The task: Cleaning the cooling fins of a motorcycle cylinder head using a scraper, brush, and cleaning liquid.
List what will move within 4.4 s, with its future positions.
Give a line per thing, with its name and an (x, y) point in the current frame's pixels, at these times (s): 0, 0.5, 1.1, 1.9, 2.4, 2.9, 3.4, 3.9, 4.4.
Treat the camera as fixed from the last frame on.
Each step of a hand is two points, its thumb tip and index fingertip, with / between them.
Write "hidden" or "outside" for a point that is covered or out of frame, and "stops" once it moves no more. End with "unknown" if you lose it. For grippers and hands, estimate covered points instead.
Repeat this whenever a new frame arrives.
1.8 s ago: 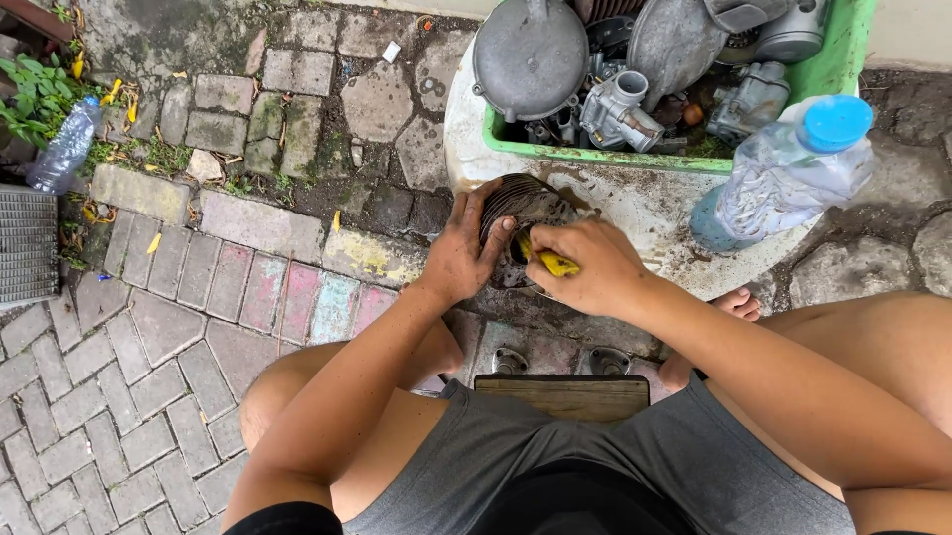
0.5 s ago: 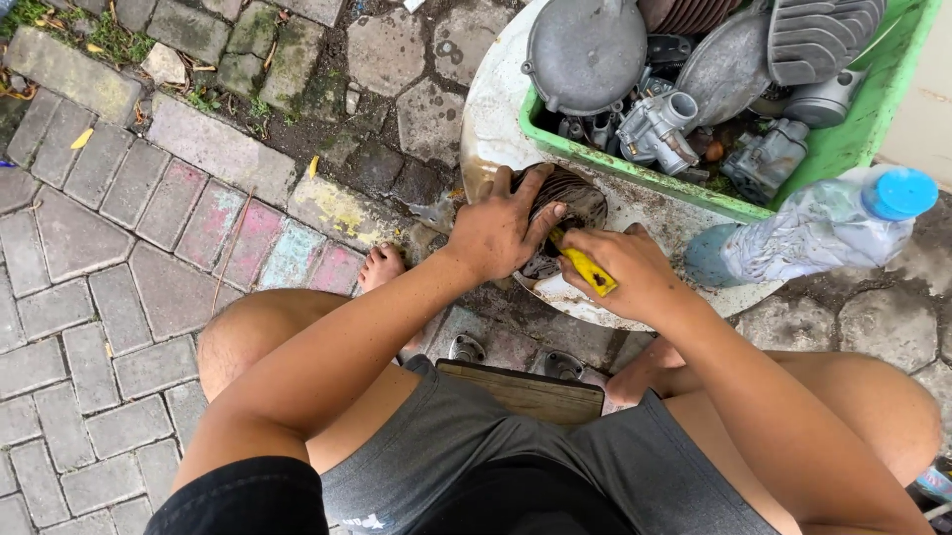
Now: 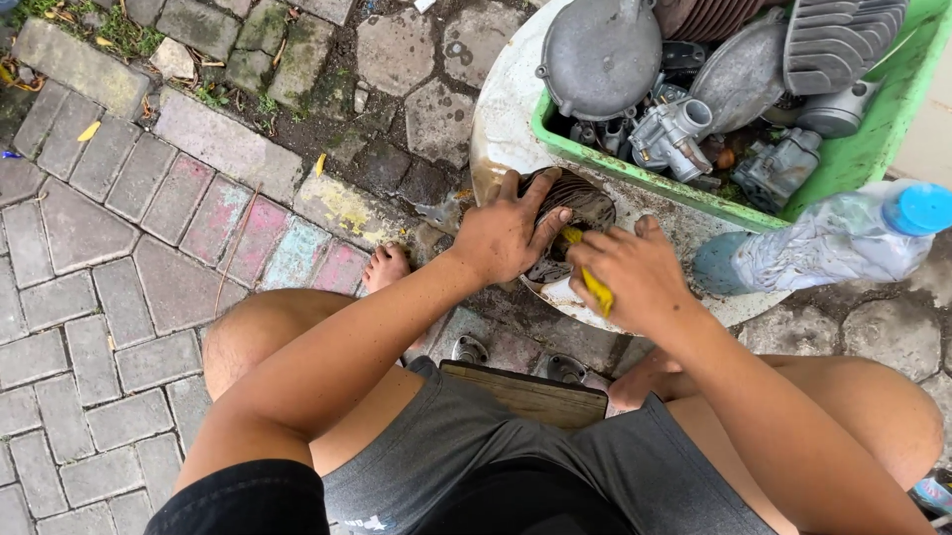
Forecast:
dark finned cylinder block: (565, 215) (572, 219) (571, 218) (567, 214) (571, 219) (576, 228) (569, 240) (568, 238) (572, 226)
yellow-handled brush: (588, 270) (611, 245) (596, 271) (588, 257) (603, 268) (646, 259) (634, 288) (633, 299) (621, 300)
left hand: (563, 217)/(553, 175) (568, 212)/(558, 173) (570, 216)/(559, 174) (564, 215)/(554, 173) (563, 216)/(555, 176) (571, 216)/(563, 177) (558, 226)/(521, 175) (559, 288)/(514, 232) (573, 252)/(522, 201)
right hand: (580, 286)/(576, 271) (595, 244)/(589, 257) (575, 278)/(583, 274) (568, 263)/(578, 264) (580, 265)/(595, 275) (644, 269)/(645, 257) (625, 307)/(610, 279) (626, 326)/(611, 299) (623, 324)/(613, 304)

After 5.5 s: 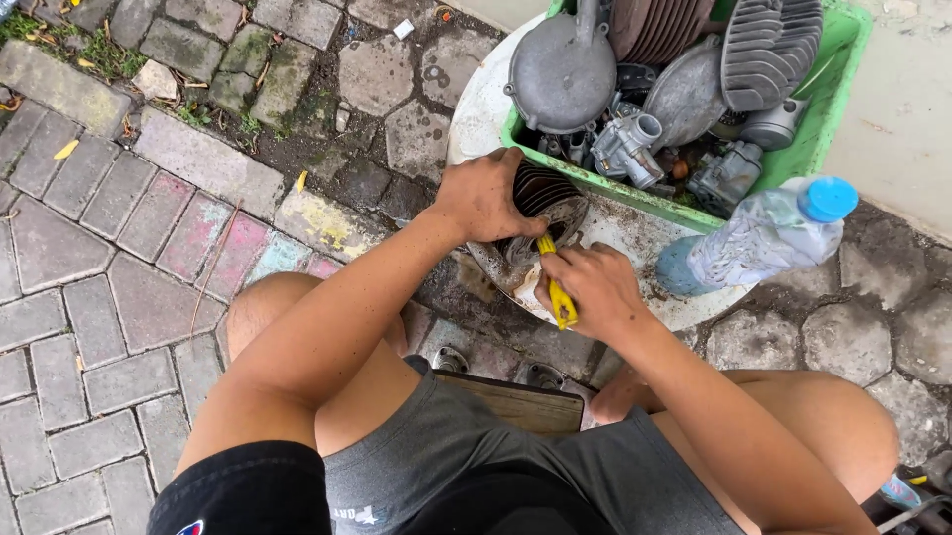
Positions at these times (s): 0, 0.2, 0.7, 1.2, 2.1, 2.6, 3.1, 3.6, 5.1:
yellow-handled brush: (555, 279) (550, 283) (551, 275) (561, 271) (565, 272) (562, 267) (554, 267) (580, 242) (565, 265)
left hand: (546, 227)/(515, 163) (546, 224)/(514, 163) (543, 223)/(511, 162) (543, 223)/(510, 164) (543, 221)/(509, 159) (534, 216)/(500, 161) (533, 214)/(493, 169) (535, 211)/(490, 172) (538, 221)/(500, 167)
right hand: (557, 288)/(553, 274) (547, 285)/(547, 272) (545, 268)/(546, 255) (547, 268)/(550, 251) (553, 258)/(556, 248) (547, 258)/(548, 247) (546, 256)/(549, 252) (560, 232)/(565, 242) (550, 275)/(555, 259)

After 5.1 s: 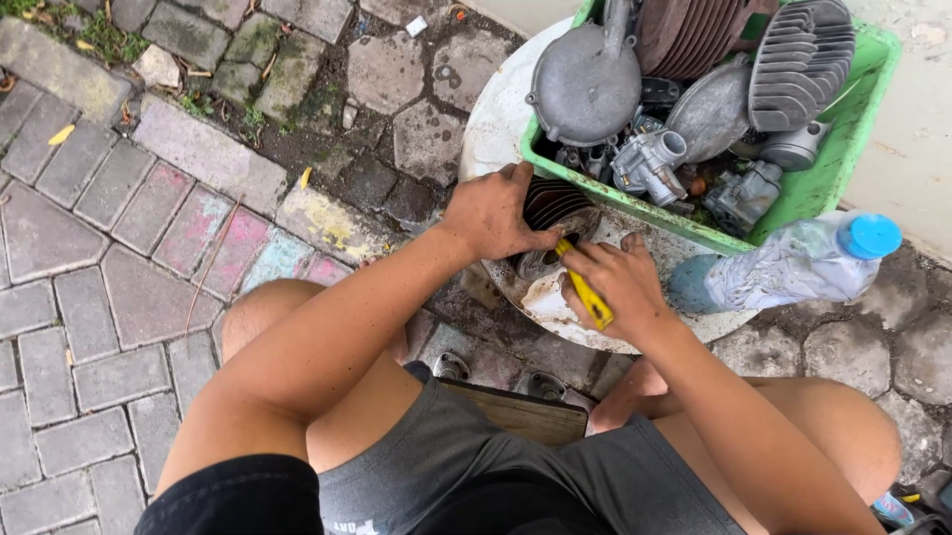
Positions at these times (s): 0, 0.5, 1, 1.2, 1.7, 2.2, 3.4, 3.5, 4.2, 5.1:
dark finned cylinder block: (553, 220) (555, 218) (554, 214) (553, 217) (555, 220) (555, 229) (554, 240) (553, 242) (561, 242) (545, 231)
yellow-handled brush: (583, 282) (583, 278) (579, 277) (573, 282) (571, 283) (600, 357) (565, 355) (586, 365) (521, 318) (431, 231)
left hand: (559, 238)/(522, 180) (557, 234)/(522, 180) (558, 231)/(518, 180) (557, 230)/(517, 181) (561, 229)/(520, 181) (564, 228)/(525, 163) (571, 233)/(539, 161) (575, 235)/(539, 170) (602, 248)/(559, 197) (565, 225)/(530, 157)
right hand: (567, 292)/(572, 276) (557, 285)/(559, 267) (562, 286)/(567, 270) (558, 289)/(567, 278) (558, 286)/(558, 273) (633, 398)/(590, 379) (560, 391)/(573, 362) (582, 409)/(587, 383) (505, 366)/(518, 331) (428, 296)/(440, 271)

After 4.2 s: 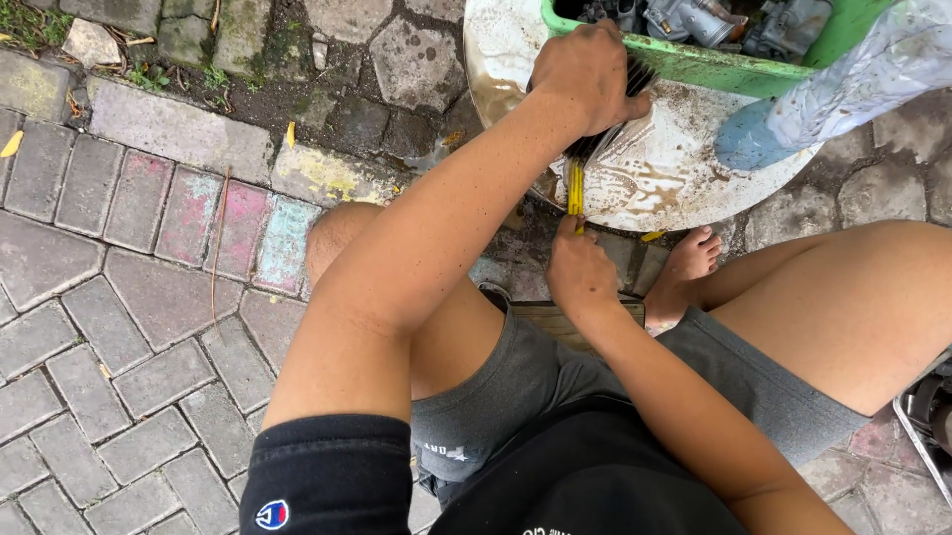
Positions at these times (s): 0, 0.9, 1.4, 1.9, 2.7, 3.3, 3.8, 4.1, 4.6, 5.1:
dark finned cylinder block: (607, 107) (587, 100) (585, 104) (585, 95) (611, 79) (633, 69) (626, 91) (623, 94) (582, 122) (574, 129)
yellow-handled brush: (576, 205) (457, 137) (505, 192) (643, 211) (631, 128) (766, 115) (672, 113) (674, 109) (662, 126) (655, 130)
left hand: (657, 99)/(597, 55) (612, 83)/(554, 16) (607, 83)/(549, 16) (598, 74)/(539, 15) (619, 89)/(563, 48) (652, 102)/(613, 36) (634, 145)/(592, 57) (626, 148)/(586, 62) (593, 179)/(551, 108) (571, 191)/(536, 126)
right hand: (570, 258)/(574, 221) (470, 208)/(474, 181) (515, 236)/(516, 193) (689, 223)/(659, 217) (653, 151)/(645, 160) (828, 130)/(788, 124) (710, 158)/(691, 140) (712, 159)/(694, 142) (699, 168)/(679, 154) (687, 176)/(672, 159)

